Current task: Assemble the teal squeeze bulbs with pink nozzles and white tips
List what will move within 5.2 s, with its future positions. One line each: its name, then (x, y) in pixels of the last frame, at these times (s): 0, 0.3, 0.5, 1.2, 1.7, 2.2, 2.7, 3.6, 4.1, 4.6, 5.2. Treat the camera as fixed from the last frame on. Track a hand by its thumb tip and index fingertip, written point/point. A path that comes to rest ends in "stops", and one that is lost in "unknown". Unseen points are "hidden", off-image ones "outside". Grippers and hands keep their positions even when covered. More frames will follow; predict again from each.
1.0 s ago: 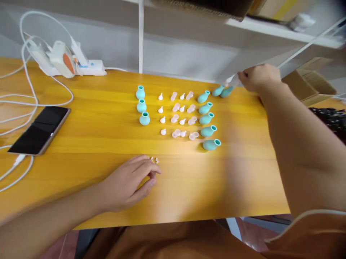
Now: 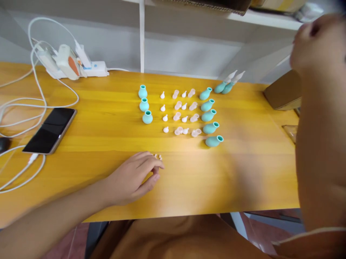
white pointed tip: (186, 131) (186, 131) (186, 131) (186, 131) (186, 132) (177, 151) (175, 157) (169, 173) (169, 175) (167, 181) (170, 181)
left hand: (158, 175)/(162, 171) (157, 173)/(162, 170) (149, 159)/(153, 155) (138, 151)/(145, 144) (143, 156)/(147, 148) (145, 157)/(149, 144) (157, 163)/(154, 159) (163, 181)/(155, 173) (168, 184)/(154, 172) (166, 193)/(156, 178) (165, 185)/(159, 176)

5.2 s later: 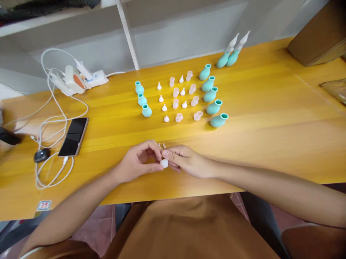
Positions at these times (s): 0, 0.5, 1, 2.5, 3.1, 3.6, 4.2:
white pointed tip: (164, 163) (171, 143) (176, 145) (176, 145) hidden hidden hidden
translucent pink nozzle: (198, 116) (198, 116) (198, 116) (190, 123) (166, 155) (164, 159) (165, 162)
left hand: (165, 169)/(159, 161) (142, 134)/(144, 135) (153, 146)/(152, 141) (149, 147)/(151, 143) (156, 153)/(153, 152) (161, 161)/(158, 160) (155, 168)/(168, 168)
right hand: (162, 153)/(173, 167) (169, 137)/(176, 146) (180, 128)/(187, 132) (191, 125)/(189, 120) (168, 158)/(164, 154) (165, 165)/(164, 160) (166, 166)/(164, 163)

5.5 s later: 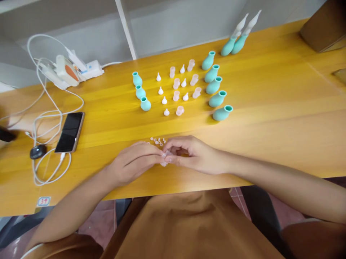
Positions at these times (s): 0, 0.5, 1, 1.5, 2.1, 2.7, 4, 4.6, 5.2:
white pointed tip: (178, 142) (178, 142) (178, 142) (178, 142) (178, 142) (178, 142) (178, 143) (168, 142) (169, 142)
translucent pink nozzle: (165, 159) (165, 158) (165, 158) (166, 147) (165, 148) (185, 122) (156, 143) (156, 147) (158, 145)
left hand: (154, 163)/(167, 160) (160, 157)/(160, 152) (161, 159)/(161, 154) (158, 159)/(161, 143) (160, 158)/(165, 146) (117, 134)/(121, 161) (154, 148)/(150, 146) (156, 153)/(151, 149) (157, 151)/(152, 148)
right hand: (164, 161)/(163, 159) (164, 161)/(164, 159) (165, 161)/(165, 159) (166, 150)/(165, 147) (167, 150)/(164, 147) (186, 122)/(181, 121) (184, 143)/(177, 143) (171, 146)/(167, 142) (175, 145)/(168, 142)

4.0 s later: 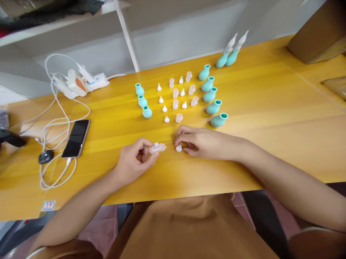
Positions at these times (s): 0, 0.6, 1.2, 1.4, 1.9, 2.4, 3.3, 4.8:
white pointed tip: (179, 148) (168, 147) (169, 147) (169, 147) (169, 148) (169, 150) stops
left hand: (156, 153)/(152, 151) (158, 158)/(153, 154) (159, 156)/(154, 153) (159, 155)/(154, 154) (159, 156)/(154, 157) (159, 151)/(154, 158) (159, 155)/(153, 158) (162, 159)/(154, 159)
right hand: (185, 148)/(178, 149) (172, 151)/(168, 147) (175, 150)/(169, 147) (175, 151)/(170, 149) (175, 152)/(170, 151) (176, 154)/(170, 151) (177, 153)/(172, 152) (176, 156)/(171, 154)

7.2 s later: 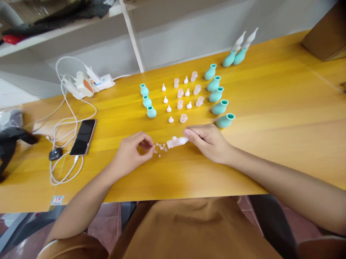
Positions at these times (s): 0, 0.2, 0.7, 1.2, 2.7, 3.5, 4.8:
white pointed tip: (183, 140) (180, 145) (181, 140) (218, 100) (208, 109) (191, 129) (180, 152)
translucent pink nozzle: (173, 142) (170, 147) (171, 142) (205, 99) (196, 110) (180, 131) (171, 152)
teal squeeze bulb: (225, 121) (225, 121) (225, 121) (225, 121) (203, 133) (156, 147) (158, 156)
left hand: (153, 148)/(151, 148) (158, 150)/(156, 149) (158, 147)/(157, 147) (155, 144)/(155, 145) (158, 147)/(159, 141) (151, 155)/(156, 143) (166, 157)/(167, 150)
right hand: (183, 131)/(201, 142) (180, 135)/(197, 147) (181, 131)/(197, 143) (223, 90)/(226, 115) (210, 96)/(216, 120) (193, 118)/(201, 138) (175, 162)/(183, 158)

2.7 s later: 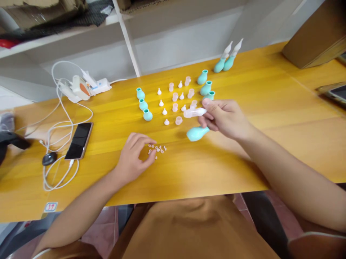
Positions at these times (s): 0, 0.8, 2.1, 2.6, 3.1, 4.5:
white pointed tip: (201, 112) (185, 131) (176, 153) (178, 158) (177, 162) (174, 155)
translucent pink nozzle: (190, 113) (176, 133) (168, 153) (169, 157) (169, 161) (167, 156)
teal squeeze bulb: (197, 134) (153, 149) (154, 157) (154, 157) (155, 160) (152, 158)
left hand: (155, 149)/(156, 143) (148, 157)/(152, 145) (162, 159)/(164, 152) (163, 160)/(163, 154) (166, 163)/(165, 158) (166, 163)/(161, 154)
right hand: (202, 100)/(209, 122) (187, 120)/(196, 139) (171, 163)/(179, 159) (171, 167)/(181, 161) (170, 168)/(181, 159) (171, 164)/(178, 159)

